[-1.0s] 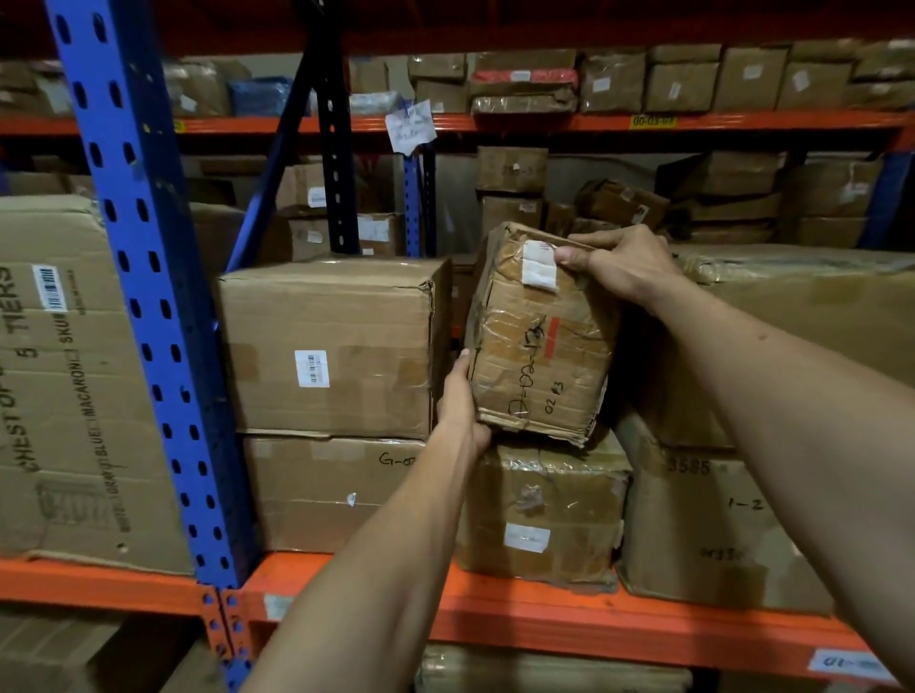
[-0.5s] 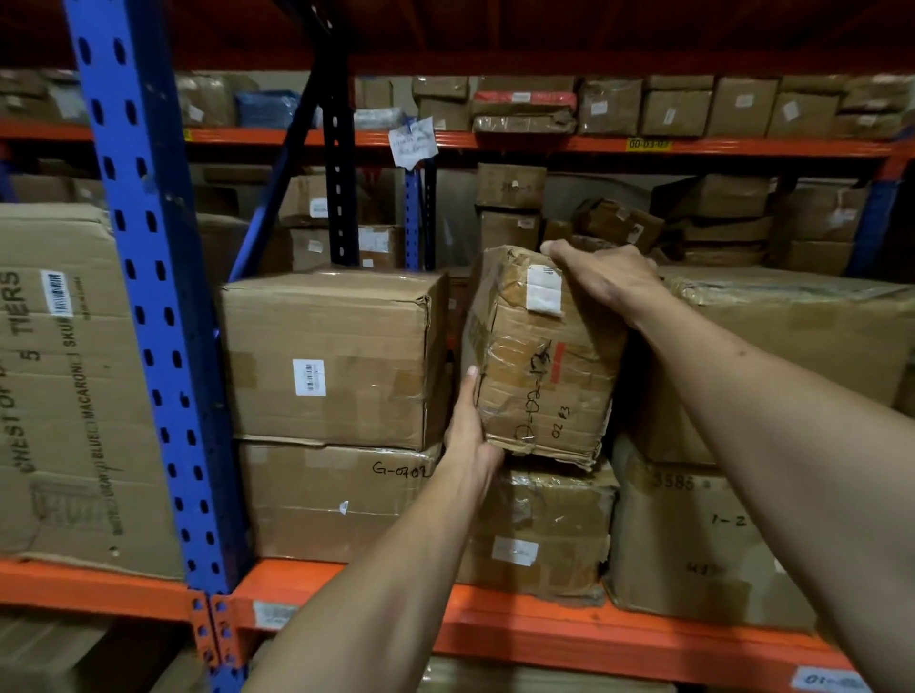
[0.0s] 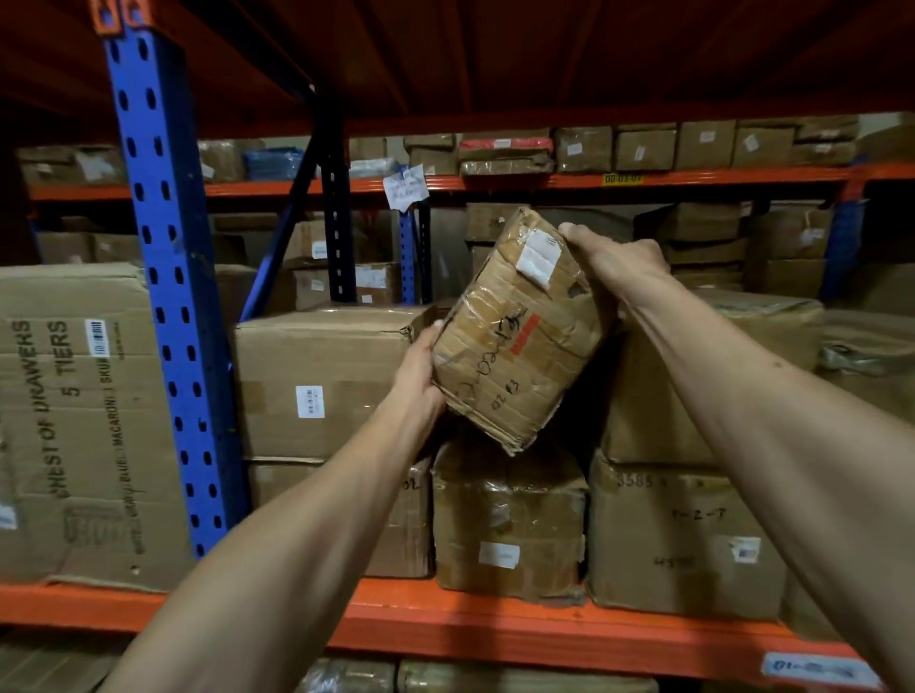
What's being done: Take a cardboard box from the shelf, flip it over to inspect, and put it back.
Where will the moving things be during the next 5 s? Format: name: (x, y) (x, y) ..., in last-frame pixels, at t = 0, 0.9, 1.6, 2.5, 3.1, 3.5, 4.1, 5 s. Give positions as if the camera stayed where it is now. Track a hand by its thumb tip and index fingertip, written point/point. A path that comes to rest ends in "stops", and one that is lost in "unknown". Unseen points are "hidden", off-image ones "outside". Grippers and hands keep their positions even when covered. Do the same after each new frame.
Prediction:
worn taped cardboard box with handwriting and red mark: (522, 329) (508, 415) (524, 436) (513, 410) (520, 406) (551, 406) stops
plain cardboard box with white barcode label: (332, 386) (332, 386) (332, 386) (332, 386) (332, 386) (332, 386) (335, 384) (325, 419)
left hand: (447, 324)/(460, 331) (477, 339)/(448, 343) (494, 444)/(482, 386) (472, 487)/(490, 379) (477, 450)/(480, 370) (274, 320)/(243, 289) (298, 297)/(274, 311) (295, 310)/(258, 319)
right hand: (560, 214)/(614, 254) (643, 387)/(630, 440) (525, 476)/(602, 414) (510, 464)/(549, 411) (501, 460)/(528, 397) (379, 408)/(402, 369) (379, 404)/(430, 410) (450, 467)/(448, 463)

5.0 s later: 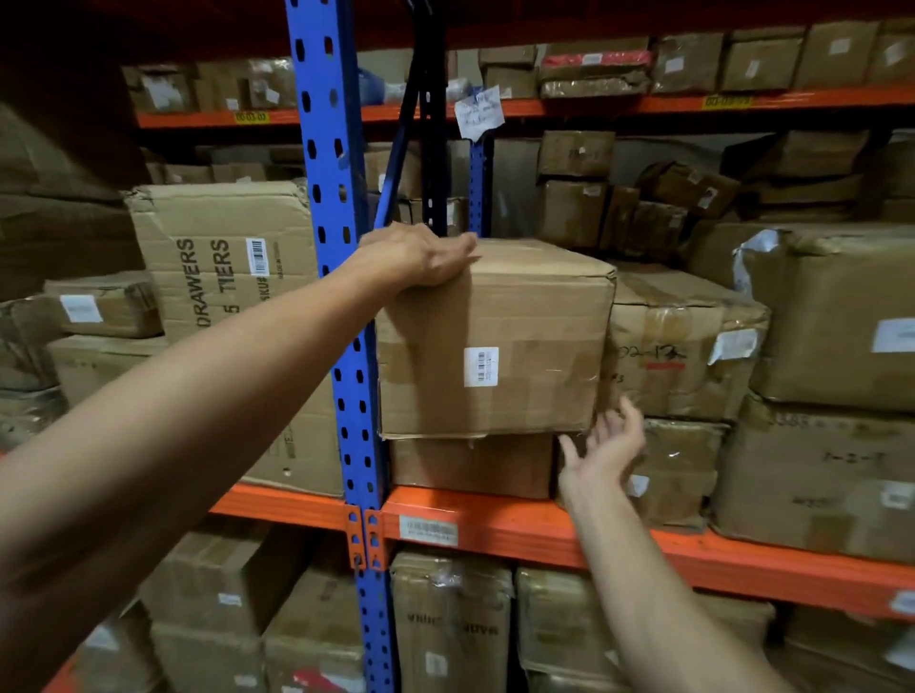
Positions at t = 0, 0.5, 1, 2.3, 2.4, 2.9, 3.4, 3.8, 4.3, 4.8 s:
plain cardboard box with white barcode label: (493, 343) (495, 348) (490, 353) (542, 395) (552, 380) (643, 61) (472, 298) (485, 328) (498, 301) (503, 304)
left hand: (474, 231)/(420, 241) (486, 340)/(515, 242) (475, 344)/(518, 250) (544, 341)/(526, 180) (567, 318)/(543, 147) outside (404, 320)/(370, 282) (451, 336)/(420, 305) (473, 305)/(435, 282) (476, 310)/(439, 289)
right hand: (615, 395)/(602, 393) (564, 384)/(508, 372) (560, 388)/(510, 372) (664, 420)/(556, 404) (715, 406)/(580, 392) (865, 38)/(623, 212) (532, 183)/(594, 221) (524, 264)/(570, 271) (521, 294)/(584, 260) (530, 301)/(585, 278)

